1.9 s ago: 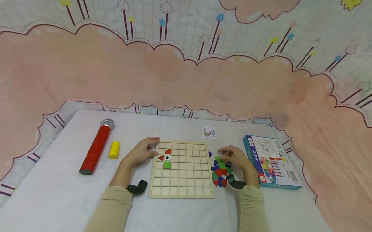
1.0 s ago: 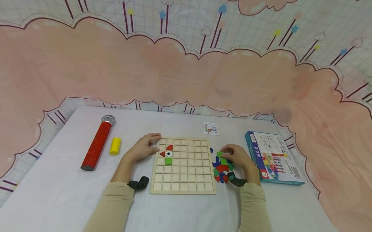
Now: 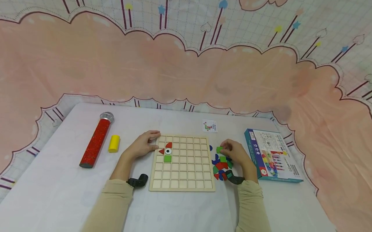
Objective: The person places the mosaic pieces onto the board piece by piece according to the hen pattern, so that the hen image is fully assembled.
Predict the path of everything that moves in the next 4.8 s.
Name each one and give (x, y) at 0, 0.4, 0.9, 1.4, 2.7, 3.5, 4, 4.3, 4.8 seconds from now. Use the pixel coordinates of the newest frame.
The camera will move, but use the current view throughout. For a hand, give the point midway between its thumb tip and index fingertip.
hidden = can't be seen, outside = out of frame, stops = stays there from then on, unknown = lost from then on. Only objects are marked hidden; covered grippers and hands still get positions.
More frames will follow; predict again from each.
light green square tile: (220, 150) (219, 149) (218, 148) (216, 148) (216, 149) (202, 149) (181, 157) (172, 161) (167, 166)
right hand: (217, 149) (216, 148) (215, 146) (214, 146) (214, 147) (200, 147) (179, 154) (170, 159) (164, 163)

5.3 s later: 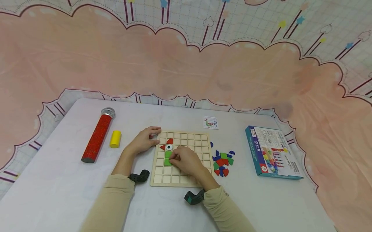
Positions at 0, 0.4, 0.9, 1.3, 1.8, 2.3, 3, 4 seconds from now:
dark green quarter-circle tile: (231, 161) (231, 161) (231, 161) (231, 161) (229, 157) (229, 154) (227, 153) (221, 149)
right hand: (166, 161) (167, 159) (199, 145) (223, 155) (224, 158) (223, 154) (222, 154) (217, 148)

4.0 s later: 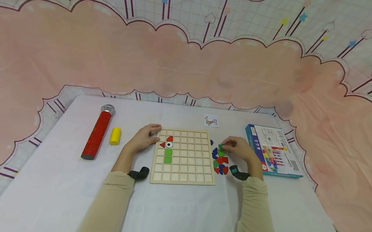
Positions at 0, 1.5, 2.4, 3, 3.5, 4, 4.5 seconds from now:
dark green quarter-circle tile: (221, 147) (167, 166) stops
right hand: (217, 146) (163, 164) (164, 166) (165, 166) (164, 168) (188, 149) (217, 151)

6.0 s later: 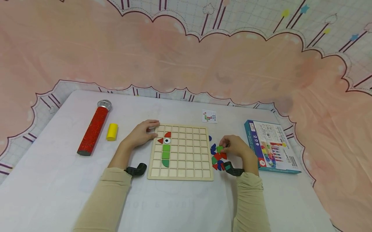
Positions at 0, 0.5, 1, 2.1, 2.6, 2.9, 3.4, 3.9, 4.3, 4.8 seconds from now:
light green square tile: (220, 148) (219, 144) (192, 147) (173, 163) stops
dark green quarter-circle tile: (214, 160) (214, 160) (214, 160) (214, 160) (214, 160) (214, 160) (214, 160) (215, 158) (217, 153) (217, 152)
right hand: (217, 149) (216, 143) (190, 146) (171, 162) (171, 162) (171, 161) (199, 143) (209, 145) (213, 147) (213, 152)

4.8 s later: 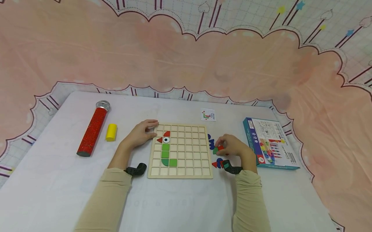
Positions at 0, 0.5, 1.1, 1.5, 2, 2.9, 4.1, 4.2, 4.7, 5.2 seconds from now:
dark green quarter-circle tile: (216, 150) (215, 152) (213, 146) (206, 149) (187, 158) (181, 163) stops
right hand: (212, 151) (212, 150) (209, 146) (201, 148) (185, 157) (178, 161) (180, 156) (185, 152) (206, 147) (206, 147)

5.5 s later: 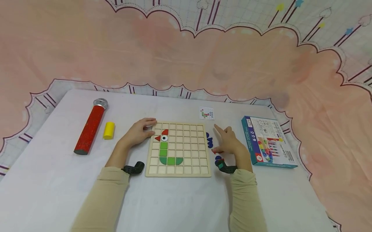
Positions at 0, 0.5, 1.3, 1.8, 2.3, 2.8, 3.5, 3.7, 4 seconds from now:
red triangle tile: (216, 153) (214, 149) (210, 140) (189, 146) (177, 160) (171, 171) (176, 167) (172, 169) (169, 173)
right hand: (208, 138) (209, 149) (204, 143) (183, 149) (171, 163) (166, 171) (171, 167) (168, 168) (166, 172)

